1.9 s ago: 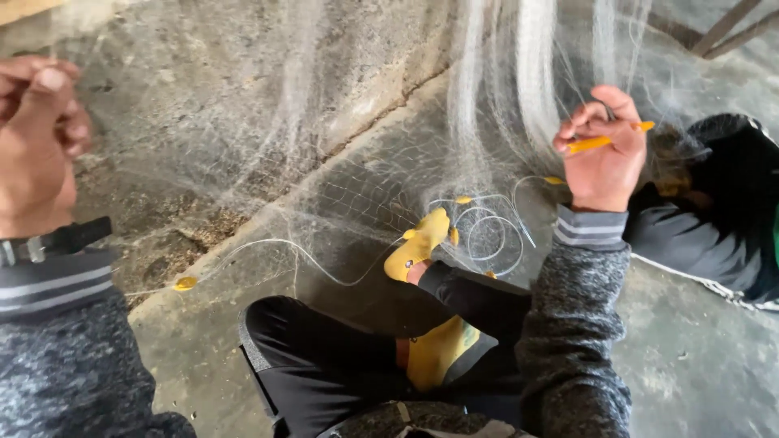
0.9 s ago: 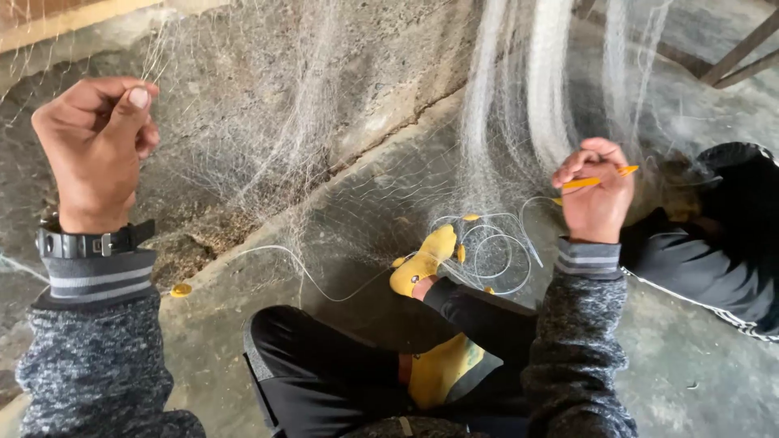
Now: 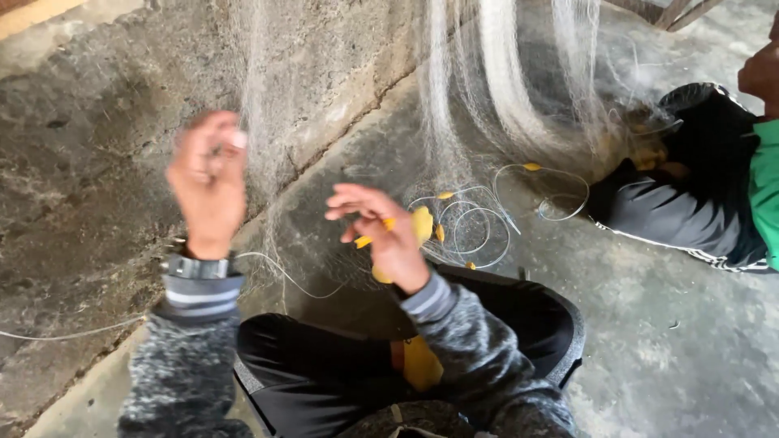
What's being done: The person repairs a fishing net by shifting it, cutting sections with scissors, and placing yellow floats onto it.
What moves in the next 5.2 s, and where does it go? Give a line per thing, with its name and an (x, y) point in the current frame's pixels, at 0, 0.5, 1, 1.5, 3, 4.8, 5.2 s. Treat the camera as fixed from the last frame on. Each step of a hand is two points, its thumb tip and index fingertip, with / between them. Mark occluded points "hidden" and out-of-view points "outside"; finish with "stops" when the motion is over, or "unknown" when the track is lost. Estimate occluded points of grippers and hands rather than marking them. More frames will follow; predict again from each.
white translucent fishing net: (323, 134) (328, 139) (301, 143) (296, 149) (294, 169) (262, 180) (269, 177)
orange netting needle: (375, 234) (395, 205) (382, 147) (487, 150) (531, 147) (329, 295) (364, 271)
left hand: (236, 137)/(230, 111) (271, 148)/(280, 140) (159, 152)/(164, 151) (47, 122)/(60, 130) (18, 134)/(34, 157) unknown
right hand: (358, 221)/(340, 185) (378, 186)/(358, 146) (365, 137)/(344, 101) (472, 133)/(466, 114) (518, 127)/(510, 113) (321, 270)/(274, 258) (349, 269)/(322, 236)

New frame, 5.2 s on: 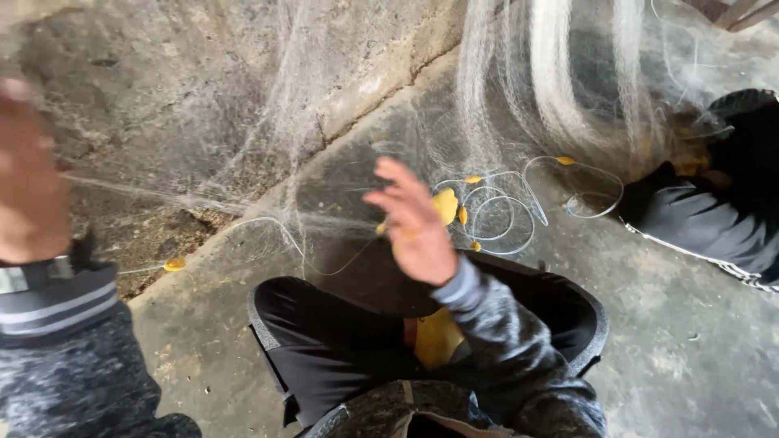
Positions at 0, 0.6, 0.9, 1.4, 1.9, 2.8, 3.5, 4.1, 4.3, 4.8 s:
white translucent fishing net: (316, 134) (323, 135) (325, 132) (357, 128) (344, 134) (331, 148) (333, 150) (331, 174) (331, 189) (338, 191)
orange netting needle: (404, 237) (468, 210) (423, 230) (351, 255) (427, 139) (541, 170) (526, 207) (531, 207) (531, 199) (526, 214)
left hand: (49, 102)/(29, 85) (131, 88)/(111, 76) (196, 97)/(166, 71) (302, 140)/(319, 125) (237, 134)/(251, 136) (110, 107)/(122, 122) (142, 115)/(159, 124) (136, 119)/(158, 128) (112, 110)/(135, 127) (74, 121)/(104, 122)
right hand: (391, 232)/(365, 199) (453, 201)/(428, 186) (414, 222)/(382, 200) (331, 233)/(303, 219) (416, 118)/(410, 85) (530, 154)/(529, 133) (520, 194)/(515, 176) (528, 187)/(519, 172) (526, 177)/(514, 165) (533, 192)/(510, 175)

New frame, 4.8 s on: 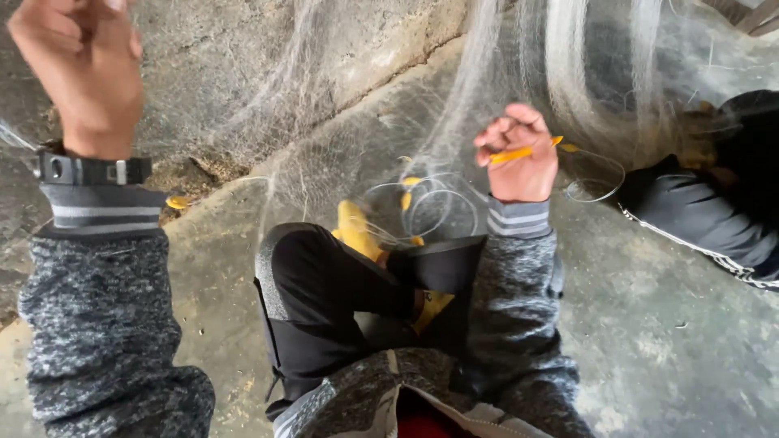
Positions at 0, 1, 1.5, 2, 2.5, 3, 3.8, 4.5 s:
white translucent fishing net: (347, 103) (384, 82) (376, 56) (375, 53) (344, 34) (340, 42) (337, 47) (339, 49)
orange netting needle: (523, 151) (410, 206) (361, 196) (433, 150) (399, 101) (424, 117) (430, 151) (441, 181)
left hand: (113, 0)/(140, 4) (232, 11)/(246, 20) (331, 65)/(332, 56) (292, 75)/(308, 66) (205, 56)/(215, 57) (148, 27)/(165, 42) (158, 22)/(170, 36) (184, 24)/(196, 35)
right hand: (531, 128)/(511, 112) (397, 189)/(383, 174) (339, 183)/(322, 167) (427, 142)/(418, 111) (391, 80)/(376, 64) (413, 103)/(395, 83) (422, 138)/(407, 124) (432, 168)/(418, 153)

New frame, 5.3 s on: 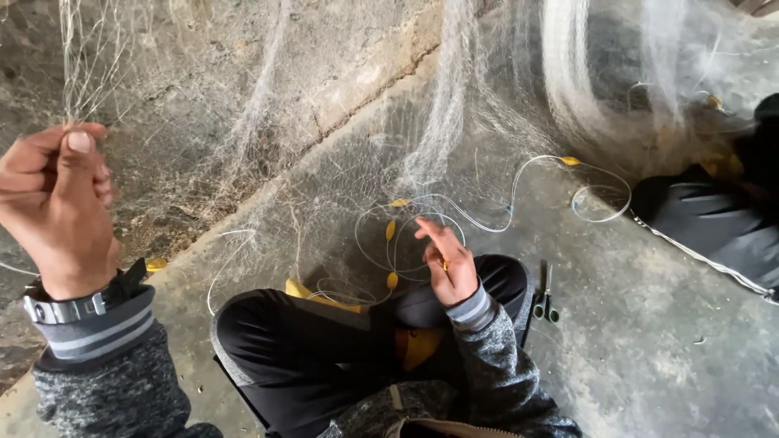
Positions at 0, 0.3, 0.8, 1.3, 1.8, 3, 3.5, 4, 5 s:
white translucent fishing net: (329, 128) (350, 121) (367, 126) (372, 130) (353, 129) (344, 134) (345, 128) (349, 129) (351, 126)
orange netting needle: (444, 265) (424, 270) (373, 291) (430, 258) (397, 167) (521, 200) (512, 245) stops
left hand: (74, 130)/(98, 138) (160, 126)/(164, 128) (304, 166)/(304, 169) (311, 180)/(324, 177) (247, 207)/(264, 202) (169, 170)/(186, 180) (192, 179)/(218, 183) (196, 180)/(219, 184) (195, 188)/(221, 191)
right hand: (438, 258)/(419, 220) (417, 256)/(399, 226) (366, 277)/(343, 246) (442, 248)/(402, 212) (387, 144)/(370, 117) (525, 184)/(503, 157) (513, 232)/(492, 213) (515, 234)/(495, 219) (516, 232)/(503, 214)

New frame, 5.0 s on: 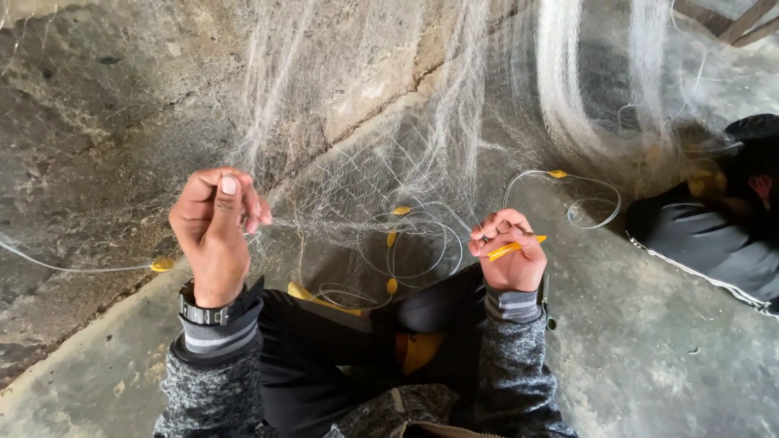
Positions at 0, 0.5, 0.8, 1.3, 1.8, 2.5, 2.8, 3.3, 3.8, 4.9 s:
white translucent fishing net: (365, 128) (369, 120) (369, 118) (361, 122) (360, 126) (371, 114) (369, 115) (351, 112) (360, 114) (390, 118)
orange netting needle: (515, 247) (416, 275) (414, 273) (353, 290) (324, 302) (390, 272) (436, 117) (424, 102) (466, 139) (437, 204)
left hand: (225, 177)/(247, 180) (221, 169)/(226, 175) (244, 176)/(248, 177) (204, 155)/(208, 153) (205, 162)/(215, 164) (274, 182)/(283, 176) (288, 186)/(287, 178) (250, 183)/(250, 178) (230, 162)/(231, 160) (383, 160)/(394, 144)
right hand: (514, 233)/(502, 215) (389, 257)/(368, 253) (389, 253)/(370, 248) (340, 271)/(329, 257) (311, 282)/(305, 267) (377, 256)/(353, 250) (415, 104)/(399, 89) (390, 102)/(382, 97) (444, 128)/(438, 134) (414, 195)/(408, 168)

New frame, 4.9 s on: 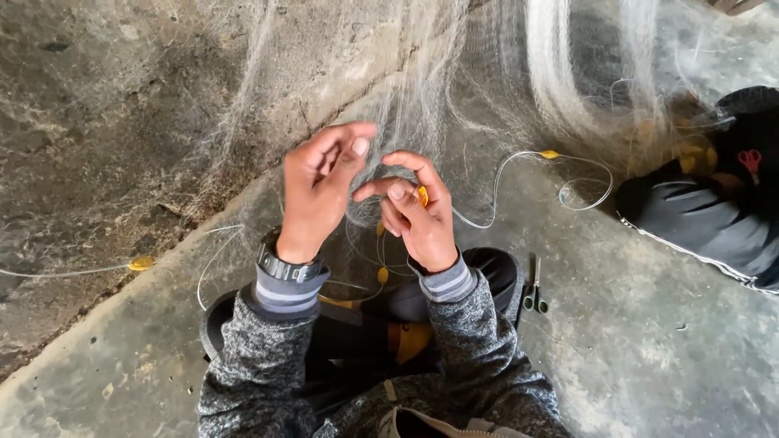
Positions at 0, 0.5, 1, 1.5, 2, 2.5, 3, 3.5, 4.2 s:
white translucent fishing net: (365, 103) (363, 110) (365, 112) (362, 111) (365, 111) (359, 114) (354, 117) (359, 113) (352, 102)
left hand: (360, 151)/(371, 133) (301, 155)/(312, 157) (306, 151)/(302, 128) (282, 140)/(286, 150) (288, 156)/(288, 169) (227, 204)/(284, 195) (184, 232)/(273, 190) (199, 233)/(292, 206) (194, 222)/(276, 195)
right hand: (396, 188)/(388, 158) (400, 183)/(394, 158) (397, 190)/(389, 164) (396, 192)/(390, 165) (397, 198)/(388, 170) (394, 197)/(378, 176) (391, 201)/(373, 181) (394, 197)/(384, 160) (526, 290)/(532, 292)

